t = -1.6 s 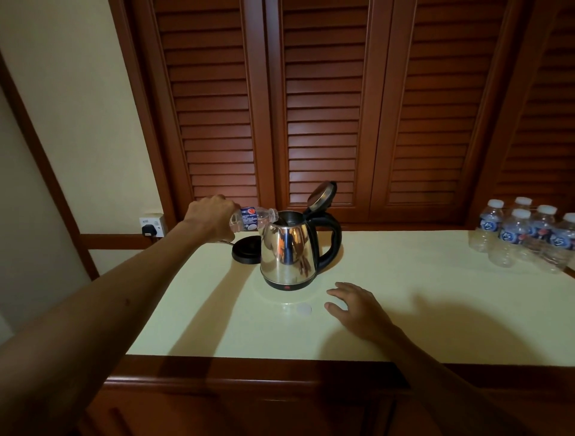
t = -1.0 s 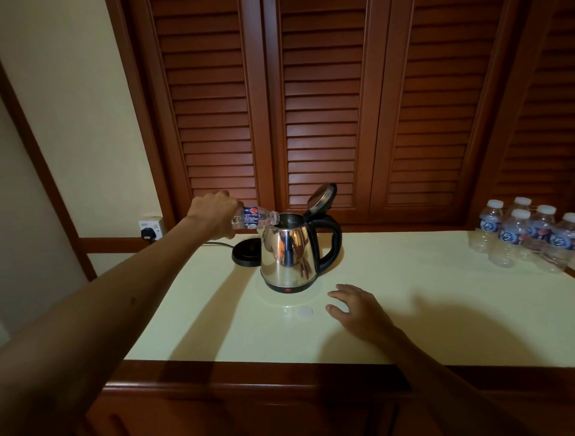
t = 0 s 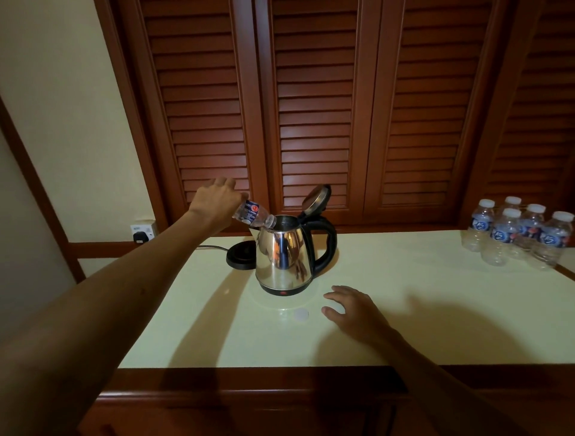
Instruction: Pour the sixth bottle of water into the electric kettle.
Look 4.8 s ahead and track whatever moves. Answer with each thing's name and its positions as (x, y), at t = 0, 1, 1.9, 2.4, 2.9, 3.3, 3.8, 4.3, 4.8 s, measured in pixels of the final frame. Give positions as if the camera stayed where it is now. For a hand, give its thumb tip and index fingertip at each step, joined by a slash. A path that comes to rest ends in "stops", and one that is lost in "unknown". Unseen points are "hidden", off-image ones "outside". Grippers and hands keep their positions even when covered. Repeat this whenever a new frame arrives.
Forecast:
small clear plastic water bottle: (244, 210) (253, 252) (264, 290) (264, 286) (263, 288) (265, 288) (264, 289) (261, 290) (319, 279)
white plastic bottle cap: (301, 314) (301, 314) (303, 313) (264, 254) (263, 256) (261, 258) (259, 260) (263, 259) (320, 252)
left hand: (235, 218)/(248, 191) (259, 276)/(251, 257) (279, 315)/(266, 283) (278, 315)/(266, 288) (279, 314)/(267, 288) (279, 313)/(267, 288) (278, 315)/(270, 292) (277, 317)/(271, 293) (305, 317)/(300, 291)
right hand: (324, 307)/(325, 294) (323, 309)/(325, 295) (297, 317)/(296, 309) (267, 257)/(255, 245) (246, 257)/(269, 259) (252, 257)/(272, 264) (258, 266)/(270, 264) (256, 271)/(264, 266) (311, 283)/(320, 257)

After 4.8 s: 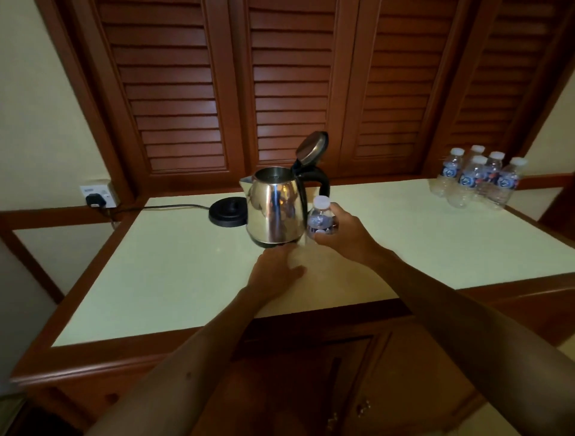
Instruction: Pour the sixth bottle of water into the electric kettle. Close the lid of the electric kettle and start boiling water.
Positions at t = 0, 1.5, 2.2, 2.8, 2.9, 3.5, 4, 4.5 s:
small clear plastic water bottle: (322, 228) (492, 195) (485, 197) stops
white plastic bottle cap: (322, 202) (505, 170) (506, 168) (506, 168) (506, 168) hidden hidden hidden
left hand: (306, 266)/(296, 243) (430, 221)/(414, 212) (368, 247)/(368, 241) (241, 204)/(238, 195) (243, 198)/(236, 187) (250, 197)/(241, 185) (251, 199)/(241, 187) (283, 224)/(251, 188)
right hand: (311, 233)/(317, 208) (475, 213)/(485, 208) (396, 234)/(403, 229) (313, 170)/(326, 147) (308, 166)/(313, 145) (277, 184)/(267, 157) (278, 175)/(267, 161) (315, 184)/(311, 178)

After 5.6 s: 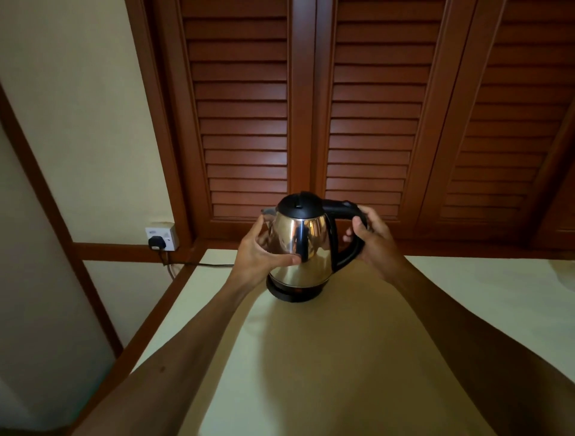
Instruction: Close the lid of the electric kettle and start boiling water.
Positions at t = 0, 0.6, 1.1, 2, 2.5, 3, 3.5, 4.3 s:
left hand: (300, 265)/(273, 216) (290, 263)/(276, 222) (292, 261)/(274, 224) (291, 265)/(268, 220) (296, 263)/(277, 224) (289, 267)/(273, 222) (288, 268)/(274, 226) (277, 244)/(271, 226)
right hand: (354, 219)/(348, 208) (340, 224)/(334, 215) (341, 222)/(333, 213) (341, 225)/(335, 216) (344, 223)/(337, 213) (343, 229)/(337, 217) (342, 232)/(335, 219) (334, 209)/(328, 217)

